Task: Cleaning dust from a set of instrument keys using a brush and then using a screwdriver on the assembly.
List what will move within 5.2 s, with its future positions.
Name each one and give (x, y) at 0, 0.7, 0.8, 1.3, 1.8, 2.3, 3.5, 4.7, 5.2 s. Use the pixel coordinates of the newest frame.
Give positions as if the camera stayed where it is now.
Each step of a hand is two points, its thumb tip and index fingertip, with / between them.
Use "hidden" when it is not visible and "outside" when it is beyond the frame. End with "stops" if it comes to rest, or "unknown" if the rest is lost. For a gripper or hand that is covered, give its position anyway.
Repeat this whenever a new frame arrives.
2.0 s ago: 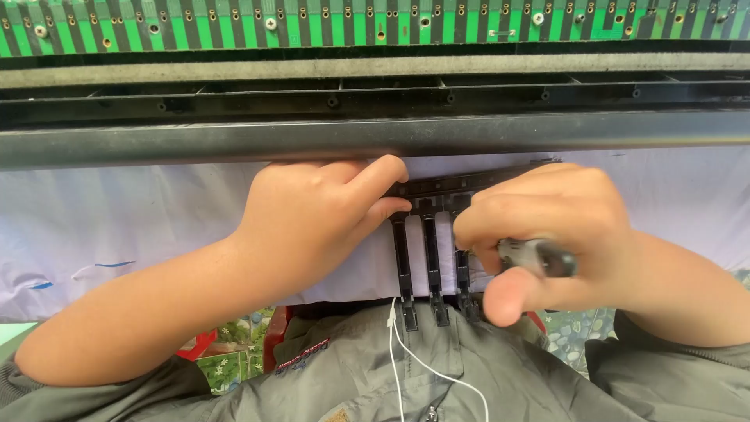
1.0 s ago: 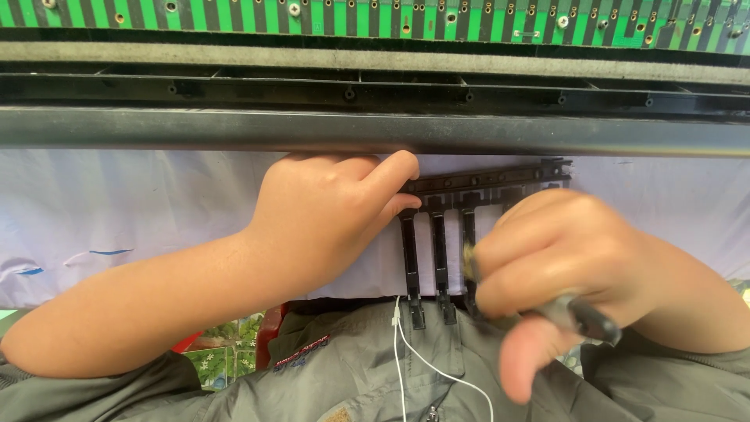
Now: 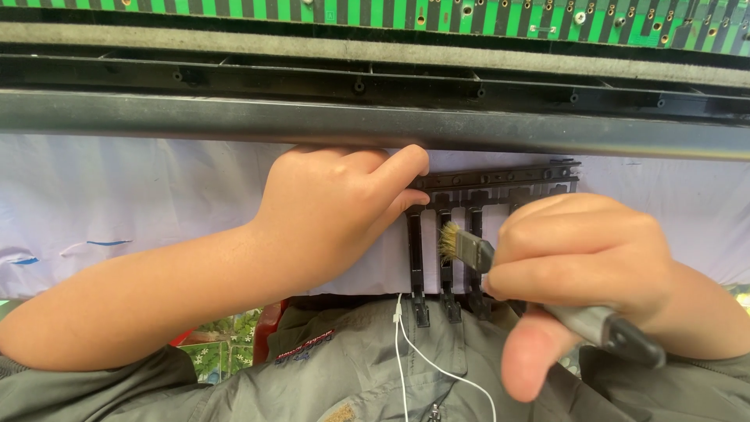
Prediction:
small paintbrush with grey and black handle: (545, 295) (587, 325) (616, 323) (616, 295) (571, 310) (648, 262) (647, 285) (612, 248) (658, 297)
left hand: (418, 190)/(388, 184) (419, 192)/(395, 179) (420, 192)/(395, 179) (419, 194)/(394, 181) (419, 190)/(401, 179) stops
right hand: (515, 381)/(495, 287) outside/(504, 349) outside/(521, 352) (708, 307)/(509, 327) outside/(495, 326) (635, 299)/(568, 287) (635, 379)/(575, 315) (605, 327)/(538, 280) (704, 394)/(565, 339)

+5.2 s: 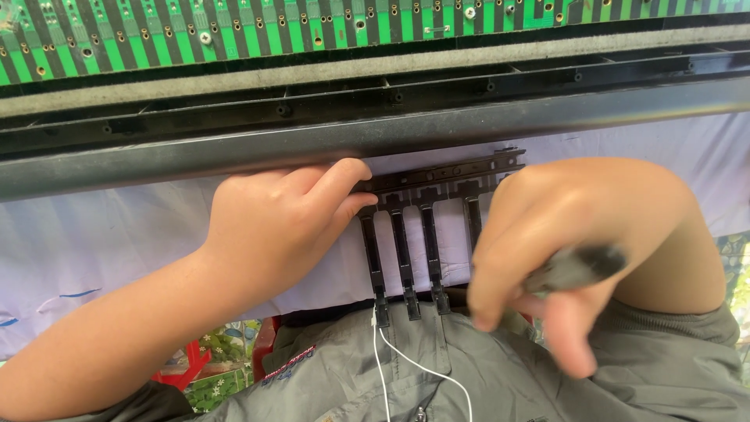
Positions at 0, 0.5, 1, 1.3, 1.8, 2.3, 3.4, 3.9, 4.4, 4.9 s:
small paintbrush with grey and black handle: (553, 274) (529, 246) (542, 213) (533, 228) (605, 194) (608, 168) (522, 245) (576, 175) (573, 203) (563, 223)
left hand: (362, 189)/(345, 188) (361, 187)/(346, 185) (361, 188)/(348, 187) (362, 188)/(347, 187) (362, 185)/(350, 184) (359, 185)/(350, 183) (309, 187)/(369, 175) (297, 194)/(372, 176) stops
right hand: (583, 365)/(488, 326) (500, 315)/(496, 287) (474, 265)/(493, 239) (487, 292)/(494, 257) (573, 239)/(516, 229) (643, 192)/(536, 198) (506, 309)/(535, 260) (512, 239)/(518, 226) (537, 277)/(523, 266) (531, 288)/(525, 284)

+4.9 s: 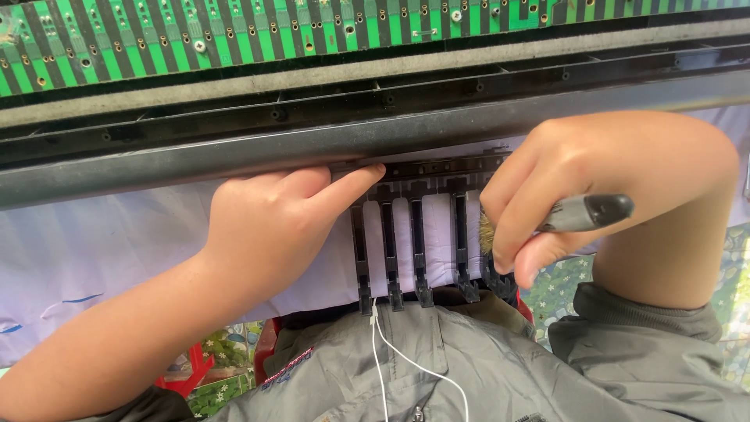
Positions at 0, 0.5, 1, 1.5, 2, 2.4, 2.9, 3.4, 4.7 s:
small paintbrush with grey and black handle: (553, 217) (627, 204) (546, 205) (558, 207) (532, 194) (545, 184) (546, 186) (568, 187) (467, 221)
left hand: (298, 194)/(369, 175) (294, 196)/(369, 175) (304, 188)/(370, 174) (301, 192)/(370, 171) (315, 182)/(366, 175) (306, 190)/(366, 175) (322, 179)/(366, 175) (317, 185)/(361, 174) (286, 215)/(315, 202)
right hand: (523, 280)/(518, 278) (580, 282)/(535, 263) (513, 272)/(511, 276) (510, 261)/(516, 262) (490, 252)/(487, 242) (513, 246)/(494, 228) (490, 250)/(491, 225) (511, 198)/(486, 212) (425, 255)/(409, 231)

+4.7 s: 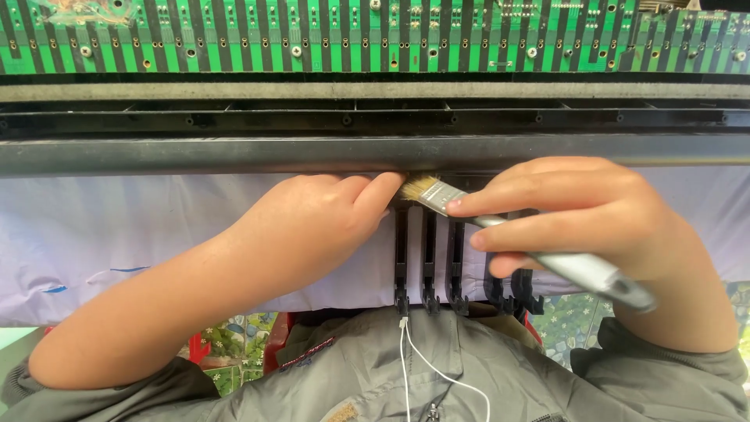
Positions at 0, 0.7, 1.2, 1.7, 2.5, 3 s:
small paintbrush with grey and black handle: (521, 239) (510, 239) (513, 240) (589, 216) (620, 172) (591, 199)
black five-key plastic assembly: (461, 234) (462, 235) (465, 237) (467, 228) (475, 244) (475, 244)
left hand: (335, 212)/(366, 204) (386, 217)/(349, 222) (384, 209)/(355, 220) (386, 213)/(355, 216) (360, 302)/(363, 272) (382, 293)/(386, 266)
right hand: (487, 265)/(475, 241) (494, 271)/(468, 237) (488, 269)/(468, 238) (564, 246)/(512, 223) (671, 190)/(671, 136) (718, 210)/(676, 156)

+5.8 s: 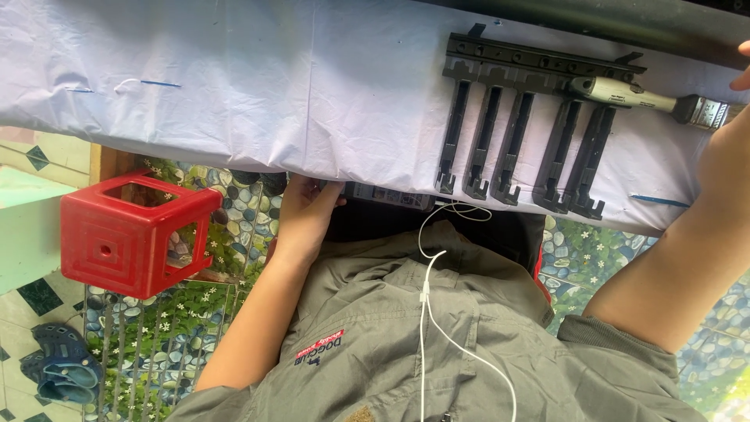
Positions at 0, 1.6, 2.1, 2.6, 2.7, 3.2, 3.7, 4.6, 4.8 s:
smartphone: (384, 195) (400, 200) (399, 200) (402, 201) (404, 198) (399, 198) (400, 197) hidden hidden
left hand: (341, 177)/(334, 162) (397, 213)/(389, 187) (395, 211)/(373, 189) (398, 209)/(381, 189) (399, 208)/(377, 190) (392, 203)/(355, 185) (387, 193)/(362, 192) (378, 187)/(349, 183) (344, 178)/(327, 175)

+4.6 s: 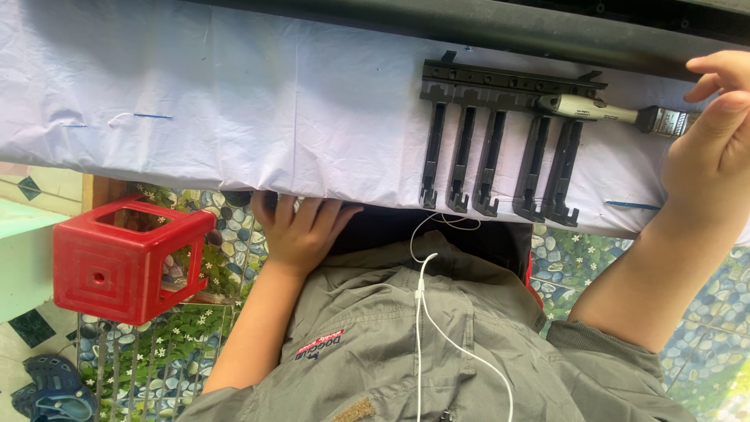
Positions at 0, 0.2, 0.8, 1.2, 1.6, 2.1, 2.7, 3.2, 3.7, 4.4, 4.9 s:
small paintbrush with grey and black handle: (630, 115) (630, 115) (630, 115) (630, 115) (630, 115) (630, 115) (632, 112) (628, 114) (611, 124) (569, 61) (674, 67)
left hand: (362, 203)/(333, 200) (329, 196)/(311, 194) (318, 201)/(309, 205) (320, 201)/(310, 203) (307, 189)/(300, 194) (309, 187)/(302, 190) (367, 242)/(354, 228) (470, 174)/(423, 130) (465, 279)/(526, 204) (481, 218)/(502, 215) (463, 224)/(498, 219)
right hand: (743, 103)/(694, 67) (735, 100)/(690, 67) (734, 107)/(689, 70) (731, 105)/(688, 69) (724, 107)/(687, 70) (732, 103)/(691, 69) (593, 108)/(622, 105) (589, 116)/(606, 89) (594, 120)/(611, 120) (617, 71)/(608, 53) (686, 60)/(646, 90)

